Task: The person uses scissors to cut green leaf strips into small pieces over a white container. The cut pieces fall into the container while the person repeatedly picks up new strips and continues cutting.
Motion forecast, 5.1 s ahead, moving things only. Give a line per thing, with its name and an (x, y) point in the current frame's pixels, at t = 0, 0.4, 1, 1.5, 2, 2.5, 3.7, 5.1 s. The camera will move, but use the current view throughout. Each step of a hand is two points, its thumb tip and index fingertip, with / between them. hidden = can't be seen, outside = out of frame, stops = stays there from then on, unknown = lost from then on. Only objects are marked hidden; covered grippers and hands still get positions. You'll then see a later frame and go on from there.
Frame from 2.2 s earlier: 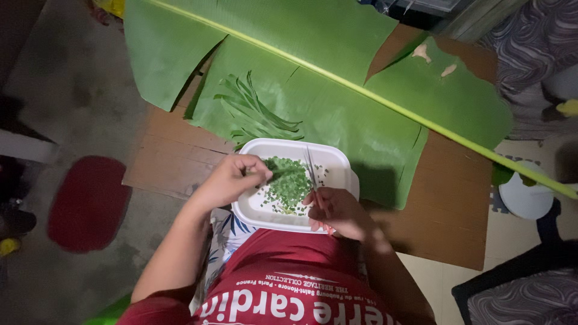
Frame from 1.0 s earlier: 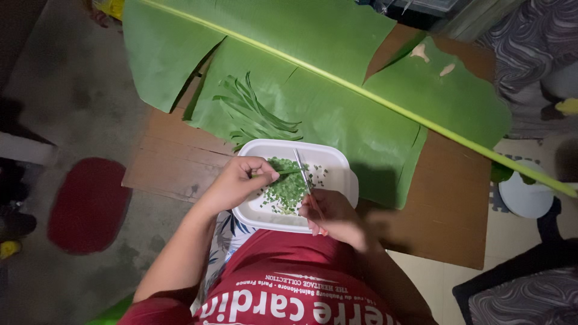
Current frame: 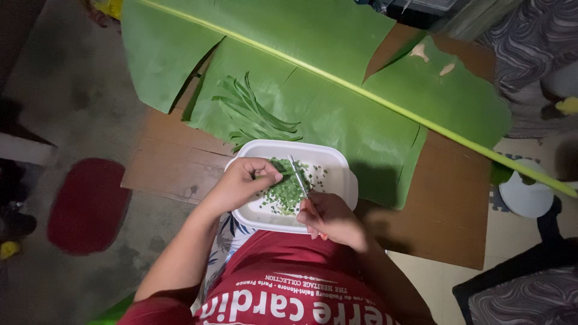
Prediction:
green leaf strip: (284, 174) (283, 175) (284, 175) (285, 189) (287, 201) (278, 169) (282, 173) (285, 174)
left hand: (277, 179)/(278, 182) (277, 179)/(278, 182) (281, 178)/(280, 182) (282, 194)/(283, 196) (281, 205)/(282, 204) (263, 174)/(267, 174) (269, 177)/(274, 176) (277, 178)/(281, 180)

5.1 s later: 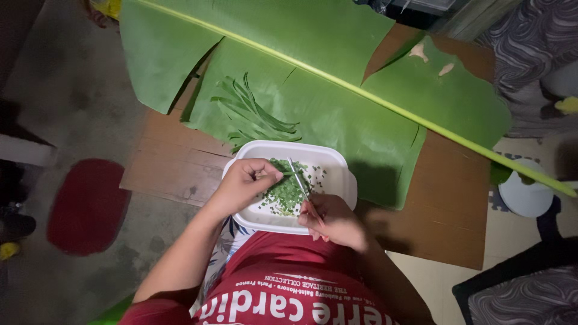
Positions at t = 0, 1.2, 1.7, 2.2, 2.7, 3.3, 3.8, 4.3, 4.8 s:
green leaf strip: (284, 174) (286, 177) (286, 176) (284, 174) (284, 171) (286, 174) (286, 175) (287, 177) (295, 213)
left hand: (276, 179)/(280, 180) (282, 179)/(286, 181) (284, 178)/(286, 183) (277, 178)/(278, 181) (275, 176)/(278, 178) (281, 177)/(283, 181) (282, 176)/(284, 180) (284, 181)/(284, 183) (291, 212)/(289, 214)

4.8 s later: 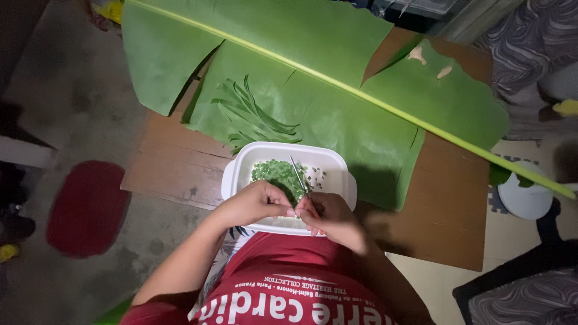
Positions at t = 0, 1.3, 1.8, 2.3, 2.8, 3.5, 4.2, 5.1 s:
green leaf strip: (294, 213) (289, 171) (290, 172) (292, 174) hidden hidden hidden hidden
green leaf strip: hidden hidden hidden hidden hidden (238, 96) (224, 53) (281, 161)
left hand: (290, 213)/(288, 214) (285, 175)/(286, 177) (286, 173)/(287, 175) (289, 175)/(291, 175) (280, 182)/(267, 182) (246, 100)/(233, 104) (225, 56)/(225, 52) (276, 165)/(279, 165)
right hand: (298, 213)/(299, 217) (295, 213)/(306, 219) (295, 217)/(300, 215) (295, 214)/(303, 218) (298, 211)/(301, 213) (296, 221)/(302, 212) (298, 222)/(302, 212) (308, 225)/(300, 205)

